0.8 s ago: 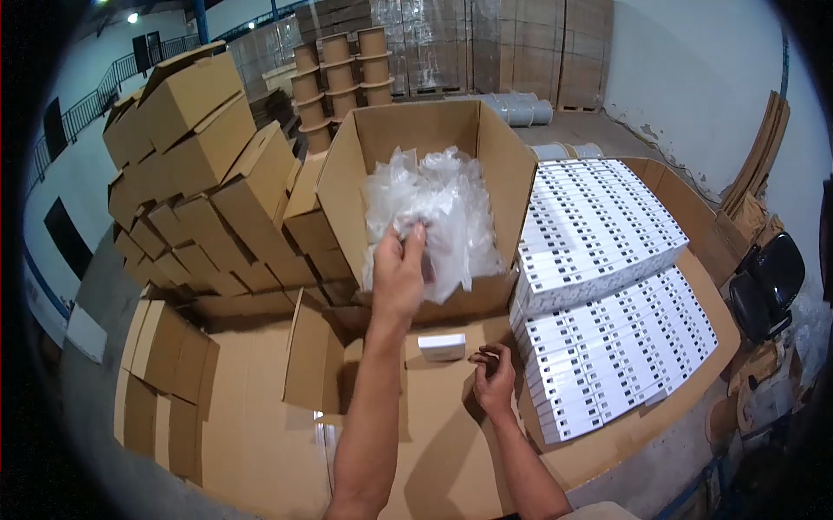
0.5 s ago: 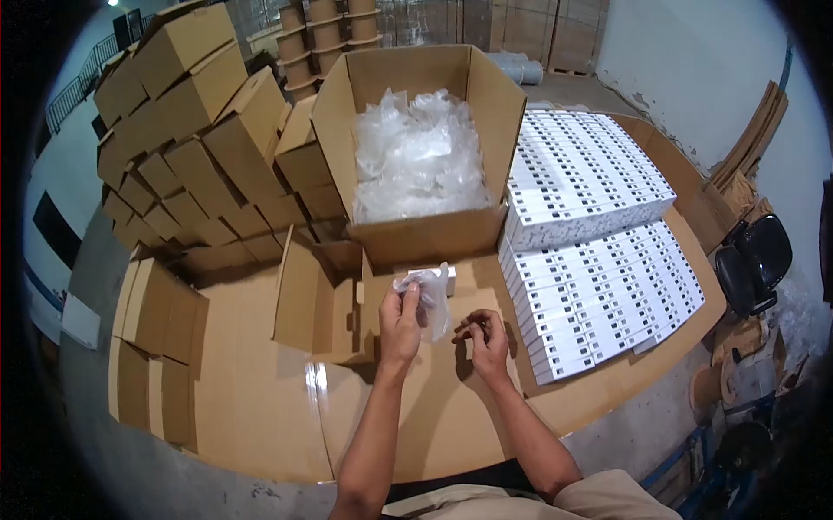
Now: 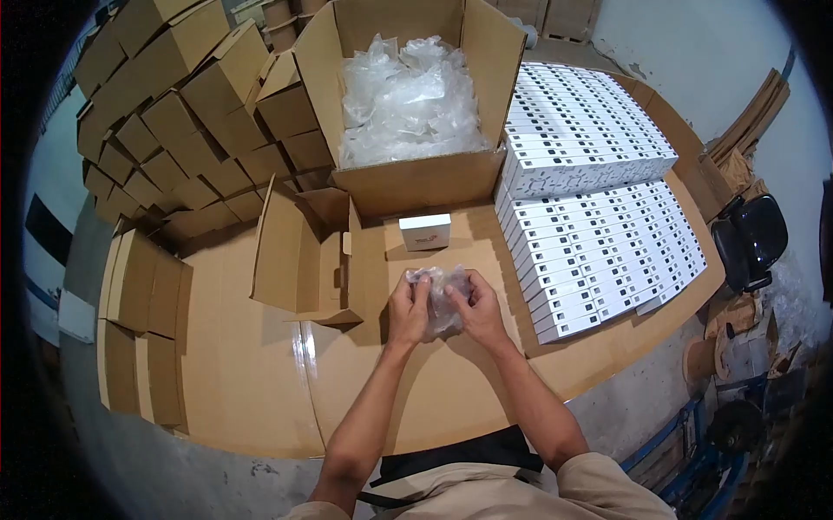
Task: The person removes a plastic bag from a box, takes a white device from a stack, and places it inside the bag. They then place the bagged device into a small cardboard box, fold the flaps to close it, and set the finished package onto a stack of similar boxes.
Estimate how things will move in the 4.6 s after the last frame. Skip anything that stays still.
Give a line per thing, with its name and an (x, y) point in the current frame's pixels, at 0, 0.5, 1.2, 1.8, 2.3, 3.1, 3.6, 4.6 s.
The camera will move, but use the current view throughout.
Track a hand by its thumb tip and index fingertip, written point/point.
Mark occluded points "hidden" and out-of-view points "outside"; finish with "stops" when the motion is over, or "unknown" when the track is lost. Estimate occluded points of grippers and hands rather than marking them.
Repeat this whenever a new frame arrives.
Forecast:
clear plastic bag: (440, 300) (434, 294) (439, 300) (457, 286) (450, 298) (442, 301) (435, 306) (442, 313)
left hand: (422, 276)/(427, 281) (399, 269)/(406, 278) (406, 272)/(407, 277) (426, 310)/(427, 294) (438, 301)/(444, 288) (412, 279)/(417, 296) (401, 274)/(413, 280) (444, 299)/(428, 280)
right hand: (449, 286)/(449, 281) (459, 274)/(455, 276) (454, 284)/(456, 281) (488, 261)/(482, 272) (475, 270)/(471, 280) (475, 269)/(473, 282) (463, 274)/(462, 288) (451, 287)/(454, 277)

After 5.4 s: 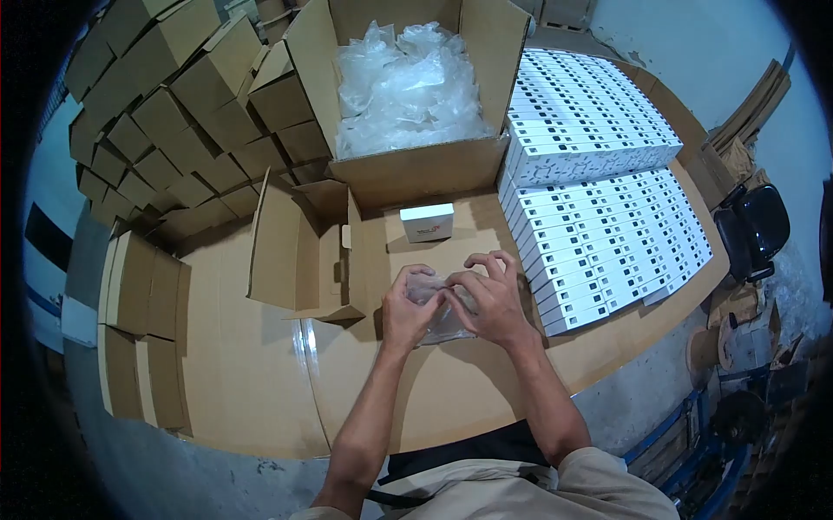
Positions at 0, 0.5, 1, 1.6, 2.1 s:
clear plastic bag: (441, 308) (443, 307) (447, 308) (440, 295) (437, 285)
right hand: (453, 294)/(452, 280) (442, 300)/(438, 282) (442, 296)/(442, 280) (434, 290)/(428, 276) (472, 225)/(471, 202)

